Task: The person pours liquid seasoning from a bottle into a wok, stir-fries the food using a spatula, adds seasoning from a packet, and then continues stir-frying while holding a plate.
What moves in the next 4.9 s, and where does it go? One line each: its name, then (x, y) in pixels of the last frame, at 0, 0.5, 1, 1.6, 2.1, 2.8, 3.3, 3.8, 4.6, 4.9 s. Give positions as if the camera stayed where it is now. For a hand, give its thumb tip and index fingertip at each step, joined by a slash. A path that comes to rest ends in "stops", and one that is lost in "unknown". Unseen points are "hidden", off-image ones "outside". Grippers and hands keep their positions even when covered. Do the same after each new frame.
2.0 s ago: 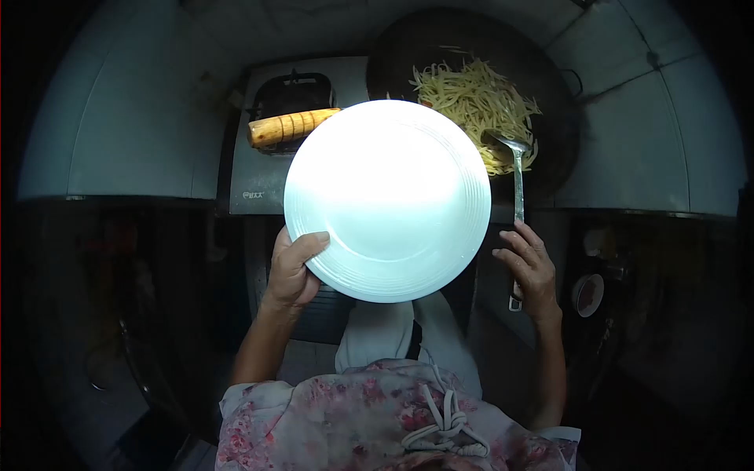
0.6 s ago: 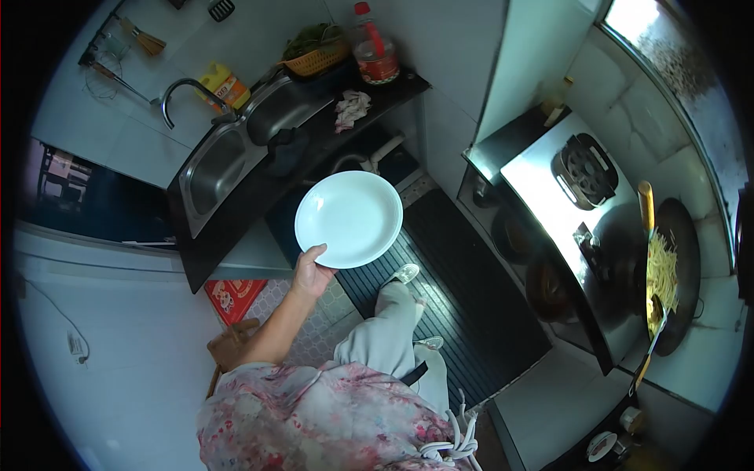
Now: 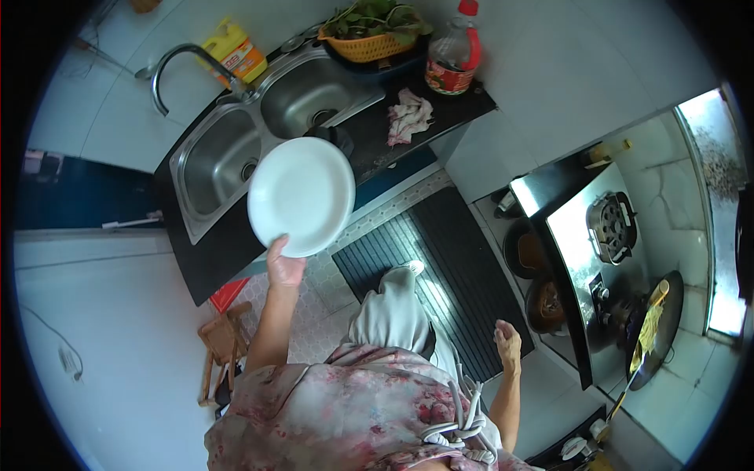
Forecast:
white plate: (302, 197) (259, 203) (266, 199) (267, 201) (267, 200) (263, 195) (263, 195) (263, 195) hidden hidden
plastic seasoning bottle with red label and handle: (454, 54) (454, 54) (454, 54) (454, 54) (454, 54) (454, 54) (454, 54) (455, 43) (499, 235) (515, 315)
small red bottle cap: (469, 6) (469, 6) (469, 6) (469, 6) (469, 6) (469, 6) (469, 6) (470, 6) (567, 248) (580, 383)
left hand: (287, 236)/(289, 218) (259, 234)/(261, 223) (265, 230)/(264, 217) (256, 227)/(261, 232) (251, 228)/(259, 224) (358, 236)/(360, 234) (475, 78)/(466, 68) (488, 42)/(484, 51) (542, 238)/(532, 236) (541, 342)/(538, 332)
right hand: (498, 329)/(500, 322) (489, 360)/(490, 354) (475, 371)/(476, 368) (472, 373)/(472, 369) (468, 379)/(469, 373) (461, 378)/(457, 383) (457, 387)/(456, 383) (452, 388)/(452, 385) (573, 331)/(580, 325) (563, 372)/(575, 368)

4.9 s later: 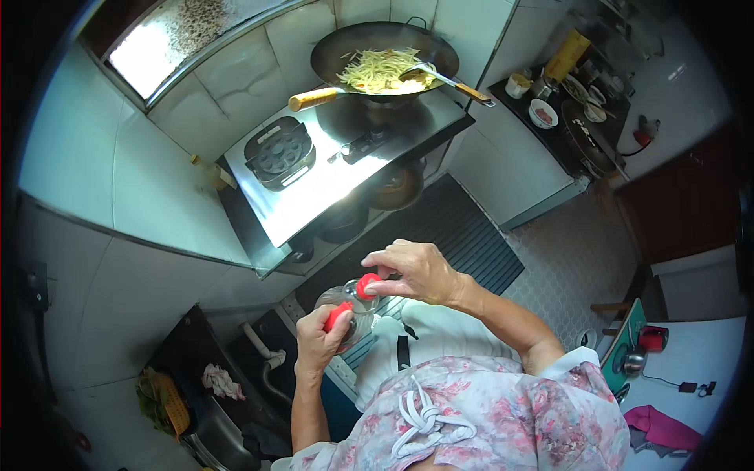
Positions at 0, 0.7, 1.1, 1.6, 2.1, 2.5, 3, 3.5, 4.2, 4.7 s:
plastic seasoning bottle with red label and handle: (346, 313) (396, 251) (405, 236) (408, 201) (365, 170) (342, 135) (312, 102) (309, 81) (305, 73) (305, 70)
small red bottle cap: (370, 284) (482, 214) (493, 194) (475, 116) (524, 151) (542, 179) stops
left hand: (349, 314)/(343, 312) (451, 239)/(433, 245) (464, 215)/(448, 217) (437, 152)/(428, 155) (415, 88)/(402, 101) (417, 53)/(397, 63) (398, 28)/(375, 34) (392, 14)/(367, 20) (385, 14)/(360, 17) (384, 9)/(361, 16)
right hand: (371, 291)/(373, 264) (481, 222)/(487, 207) (498, 202)/(497, 184) (478, 125)/(474, 111) (522, 165)/(519, 155) (539, 193)/(537, 184) stops

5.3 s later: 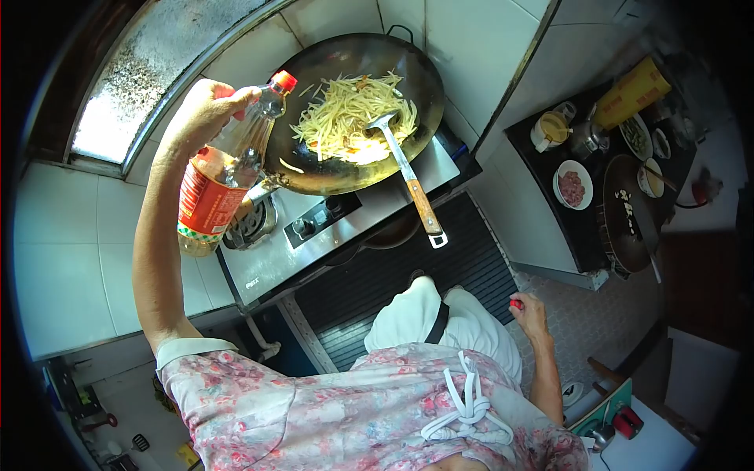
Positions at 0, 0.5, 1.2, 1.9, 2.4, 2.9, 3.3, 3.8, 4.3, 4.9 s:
plastic seasoning bottle with red label and handle: (227, 166) (231, 181) (229, 186) (226, 187) (226, 183) (224, 188) (223, 188) (225, 186) (223, 182) (236, 233)
small red bottle cap: (516, 304) (516, 307) (514, 308) (513, 310) (511, 312) (510, 312) (509, 313) (509, 311) (509, 309) (480, 267)
left hand: (258, 93)/(233, 121) (270, 111)/(241, 135) (271, 123)/(242, 141) (266, 123)/(238, 141) (266, 118)/(238, 135) (267, 121)/(239, 139) (266, 124)/(240, 141) (268, 118)/(241, 136) (262, 111)/(237, 129) (226, 179)/(224, 208)

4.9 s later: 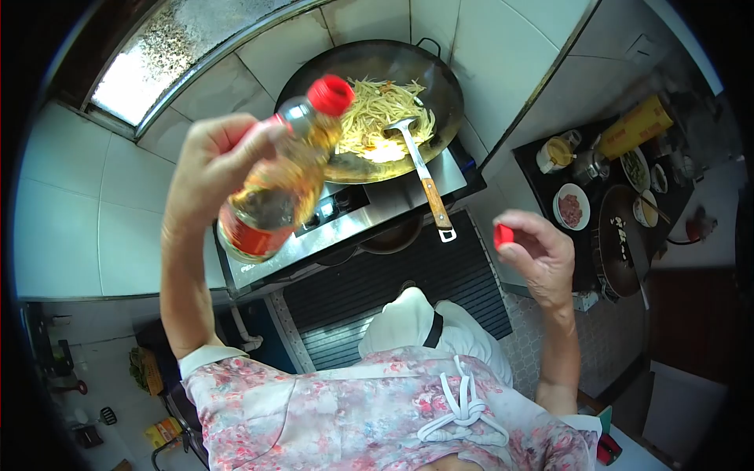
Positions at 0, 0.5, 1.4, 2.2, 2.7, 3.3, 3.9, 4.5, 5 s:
plastic seasoning bottle with red label and handle: (280, 177) (329, 279) (254, 351) (131, 346) (158, 283) (160, 256) stops
small red bottle cap: (503, 235) (332, 258) (193, 354) (165, 294) (167, 269) stops
metal spatula with wooden handle: (423, 172) (423, 172) (423, 172) (403, 169) (419, 101) (424, 96) (447, 66) (365, 66) (358, 85)
pile of shredded potato: (381, 118) (381, 118) (381, 118) (381, 118) (375, 120) (377, 114) (374, 112) (355, 109) (358, 119)
left hand: (279, 128)/(265, 158) (318, 266)/(318, 266) (247, 341)/(254, 338) (196, 303)/(194, 299) (194, 279)/(195, 275) (223, 304)/(220, 305) (337, 368)/(340, 369) (326, 349)/(328, 349) (331, 346)/(333, 346)
right hand: (500, 250)/(505, 221) (364, 255)/(347, 226) (352, 258)/(342, 241) (410, 211)/(388, 206) (399, 102)/(390, 93) (411, 76)/(416, 70) (415, 32)/(413, 29) (343, 54)/(340, 49) (342, 77)/(340, 74)

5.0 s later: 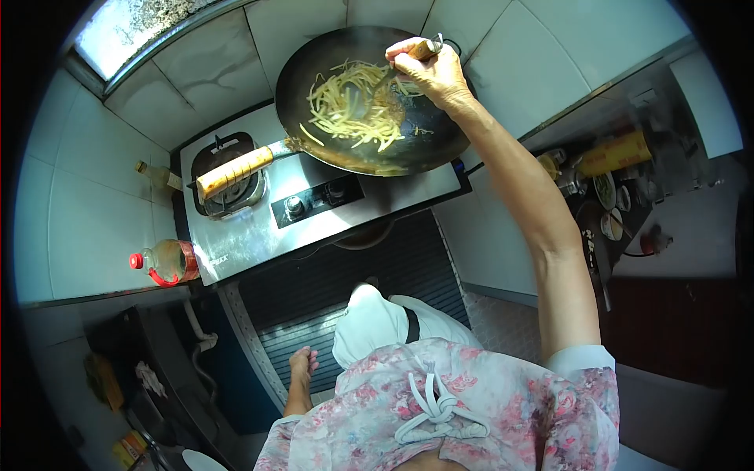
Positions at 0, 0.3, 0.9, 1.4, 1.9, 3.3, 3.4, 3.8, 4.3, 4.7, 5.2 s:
metal spatula with wooden handle: (391, 71) (440, 69) (431, 82) (380, 72) (454, 72) (396, 40) (370, 47) (384, 131) (406, 144) (470, 78) (424, 76)
pile of shredded potato: (356, 106) (375, 102) (365, 101) (363, 111) (372, 97) (356, 95) (356, 98) (364, 108) (371, 104) (375, 93) (360, 101)
left hand: (308, 349)/(310, 348) (309, 362)/(311, 362) (183, 212)/(169, 192) (250, 172)/(241, 163) (247, 177)/(236, 169) (236, 183)/(235, 161) stops
right hand: (395, 58)/(392, 55) (441, 50)/(432, 45) (443, 66)/(441, 61) (390, 66)/(381, 63) (463, 57)/(456, 52) (409, 42)/(406, 38) (390, 59)/(384, 56) (421, 175)/(417, 167) (425, 186)/(425, 180) (486, 77)/(480, 76) (442, 67)/(443, 64)

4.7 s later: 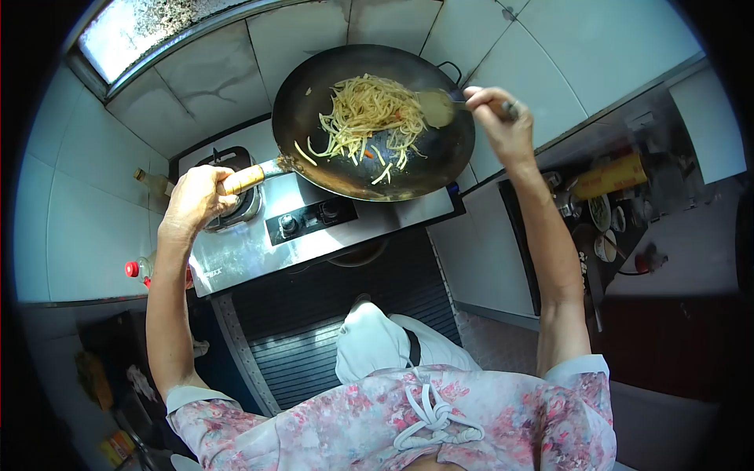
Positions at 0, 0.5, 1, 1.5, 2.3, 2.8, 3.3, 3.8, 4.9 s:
metal spatula with wooden handle: (464, 105) (419, 100) (384, 87) (375, 100) (445, 97) (444, 97) (396, 121) (400, 178) (407, 102)
pile of shredded potato: (370, 117) (354, 123) (350, 139) (375, 135) (367, 120) (354, 122) (346, 132) (354, 135) (346, 119)
right hand: (480, 105)/(474, 104) (437, 92)/(438, 89) (405, 66)/(401, 65) (381, 96)/(376, 93) (455, 78)/(450, 75) (462, 80)/(461, 76) (413, 136)/(408, 134) (427, 226)/(420, 219) (420, 107)/(416, 102)

